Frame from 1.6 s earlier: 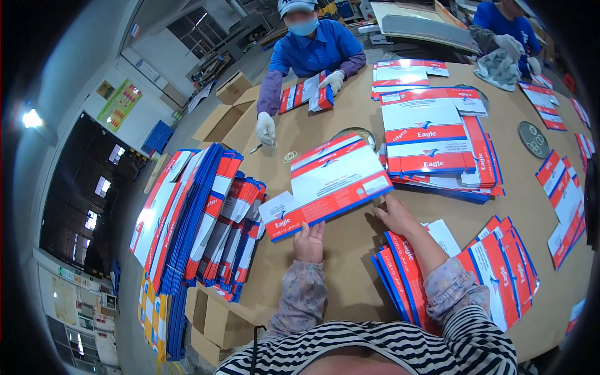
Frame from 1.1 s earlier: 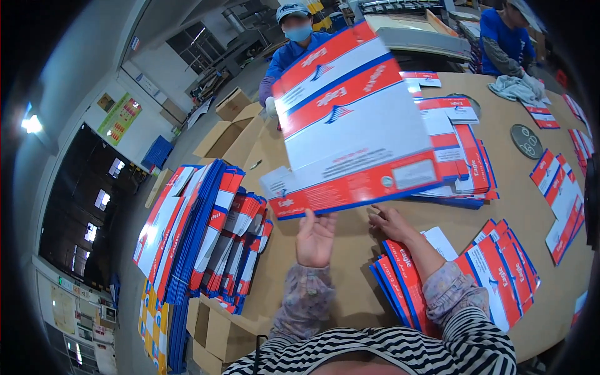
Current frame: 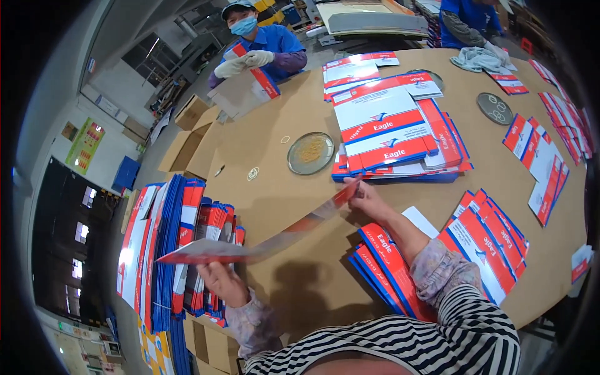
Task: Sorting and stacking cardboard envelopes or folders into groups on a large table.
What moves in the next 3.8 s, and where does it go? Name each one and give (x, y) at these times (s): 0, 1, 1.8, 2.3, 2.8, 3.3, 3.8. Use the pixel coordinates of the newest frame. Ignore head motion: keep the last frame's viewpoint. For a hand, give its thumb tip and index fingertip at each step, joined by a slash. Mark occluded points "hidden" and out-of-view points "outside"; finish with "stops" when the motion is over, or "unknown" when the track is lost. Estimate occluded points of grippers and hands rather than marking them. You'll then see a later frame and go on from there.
flat red, white and blue Eagle carton: (270, 240) (390, 109) (397, 125) (386, 123) (381, 121) (385, 121) (384, 125)
bundle of flat Eagle cartons: (394, 262) (394, 262) (394, 262) (394, 262) (394, 262) (394, 262) (425, 268)
left hand: (211, 264)/(203, 251) (381, 267)/(372, 238) (398, 284)/(399, 269) (400, 284)/(401, 270) (399, 282)/(400, 268) (399, 283)/(399, 269) (403, 279)/(403, 267)
right hand: (348, 198)/(344, 182) (384, 159)/(384, 155) (387, 157)/(384, 155) (384, 159)/(378, 159) (381, 158)/(375, 160) (384, 160)/(377, 163) (476, 199)/(485, 188)

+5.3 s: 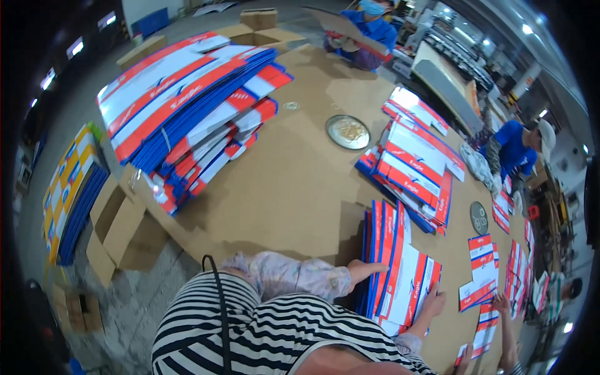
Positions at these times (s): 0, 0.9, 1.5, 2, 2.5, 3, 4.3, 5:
bundle of flat Eagle cartons: (401, 272) (415, 290) (395, 276) (392, 282) (413, 285) (405, 278) (371, 134) (322, 177)
left hand: (386, 270)/(377, 273) (401, 288)/(386, 263) (392, 285)/(387, 256) (399, 291)/(395, 260) (403, 305)/(410, 262) (398, 299)/(394, 258) (329, 209)/(324, 146) (300, 192)/(249, 137)
right hand: (436, 283)/(437, 296) (444, 311)/(438, 320) (423, 243)/(426, 238) (418, 250)/(428, 250) (443, 269)/(447, 271) (425, 258)/(427, 259) (450, 142)/(488, 126) (361, 188)/(370, 185)

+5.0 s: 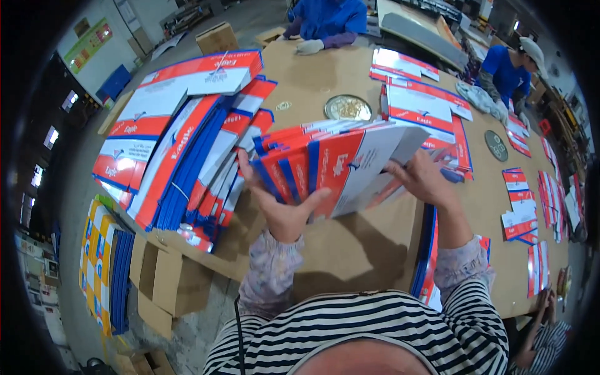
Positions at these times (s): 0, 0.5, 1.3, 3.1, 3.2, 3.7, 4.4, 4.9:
bundle of flat Eagle cartons: (342, 169) (345, 169) (355, 188) hidden hidden (341, 198) (354, 186) (358, 174)
flat red, white and blue Eagle carton: hidden (503, 118) (569, 272) stops
left hand: (326, 190)/(257, 155) (319, 186)/(303, 167) (324, 194)/(294, 161) unknown
right hand: (383, 166)/(390, 160) (581, 164)/(582, 155) (398, 173)/(377, 157) (351, 223)/(360, 204) (351, 222)/(360, 203) (347, 213)/(363, 200) (357, 210)/(371, 193) (355, 205)/(385, 151)

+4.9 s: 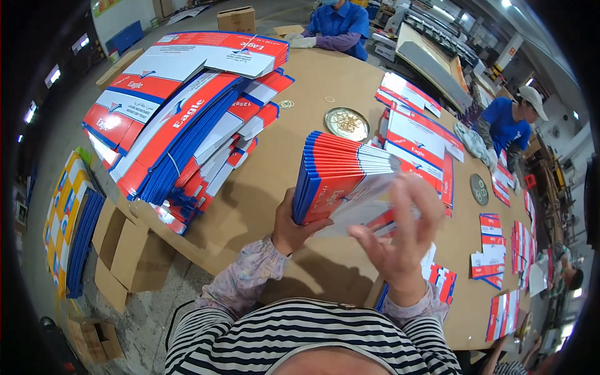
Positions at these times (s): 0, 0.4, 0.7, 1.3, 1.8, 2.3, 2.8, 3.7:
right hand: (355, 217)/(400, 174) (347, 207)/(355, 178) (334, 220)/(363, 207) (321, 232)/(352, 189) (327, 229)/(351, 195) (323, 230)/(349, 203) (324, 227)/(342, 169) (322, 224)/(346, 187)

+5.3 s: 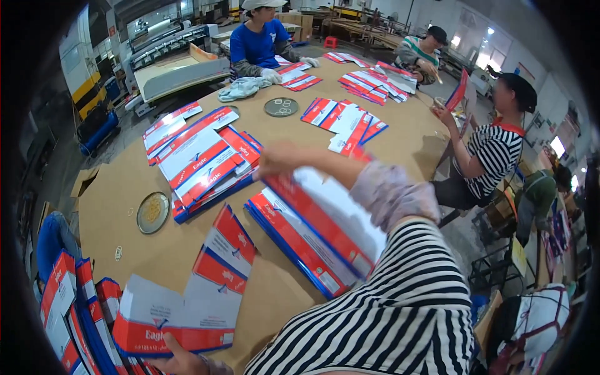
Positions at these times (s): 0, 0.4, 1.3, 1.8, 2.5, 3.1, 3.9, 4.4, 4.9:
bundle of flat Eagle cartons: (192, 305) (216, 341) (214, 354) (206, 351) (208, 355) (209, 358) (189, 294) (209, 315) (210, 324)
small batch of flat Eagle cartons: (328, 217) (317, 226) (260, 200) (260, 200) (260, 200) (260, 200) (260, 200) hidden hidden
rubber band: hidden hidden (124, 247) (128, 247) (134, 244) (132, 244) (129, 283) (132, 338) (133, 334)
left hand: (161, 328)/(138, 327) outside/(177, 371) outside outside outside outside (163, 331)/(147, 332) (176, 335)/(158, 339) (162, 349)/(129, 345)
right hand: (257, 165)/(277, 161) (262, 199)/(272, 189) (146, 258)/(137, 256) (136, 252)/(135, 251) (137, 241)/(135, 239) (134, 240)/(136, 241) (166, 298)/(95, 262) (172, 338)/(149, 327) (173, 345)/(169, 337)

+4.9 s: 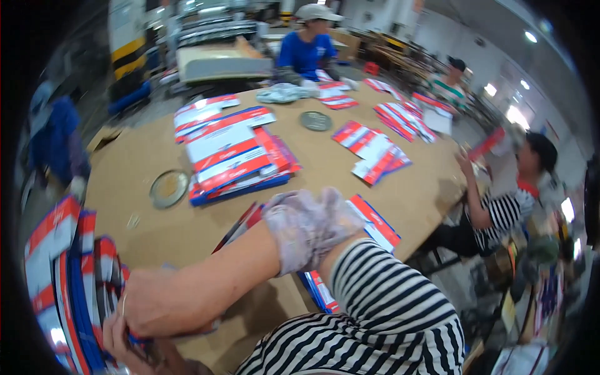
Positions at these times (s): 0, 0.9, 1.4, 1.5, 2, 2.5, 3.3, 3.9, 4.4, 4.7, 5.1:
bundle of flat Eagle cartons: (202, 314) (167, 303) (177, 293) (180, 291) (167, 266) hidden (50, 282) (56, 278) stops
small batch of flat Eagle cartons: (277, 206) (277, 206) (277, 206) (277, 206) (277, 206) (277, 206) (277, 206) (277, 206) (277, 206) (329, 243) (332, 252)
rubber band: (123, 306) (141, 303) (152, 302) (159, 303) (128, 281) hidden hidden hidden hidden hidden hidden
loose stack of flat Eagle cartons: (366, 230) (366, 230) (366, 230) (366, 230) (366, 230) (366, 230) (366, 230) (366, 230) (366, 230) (335, 254) (337, 258)
left hand: (150, 328)/(115, 315) (176, 309)/(162, 293) (165, 306)/(144, 293) (170, 311)/(143, 295) (172, 300)/(163, 295) unknown
right hand: (160, 326)/(158, 317) (174, 308)/(152, 291) (218, 253)/(202, 227) (210, 241)/(190, 207) (177, 253)/(148, 218) (47, 118)/(54, 106) (59, 202)/(62, 189) (85, 205)/(83, 182) (354, 199)/(364, 186) (365, 215)/(379, 204) (365, 227)/(379, 223)

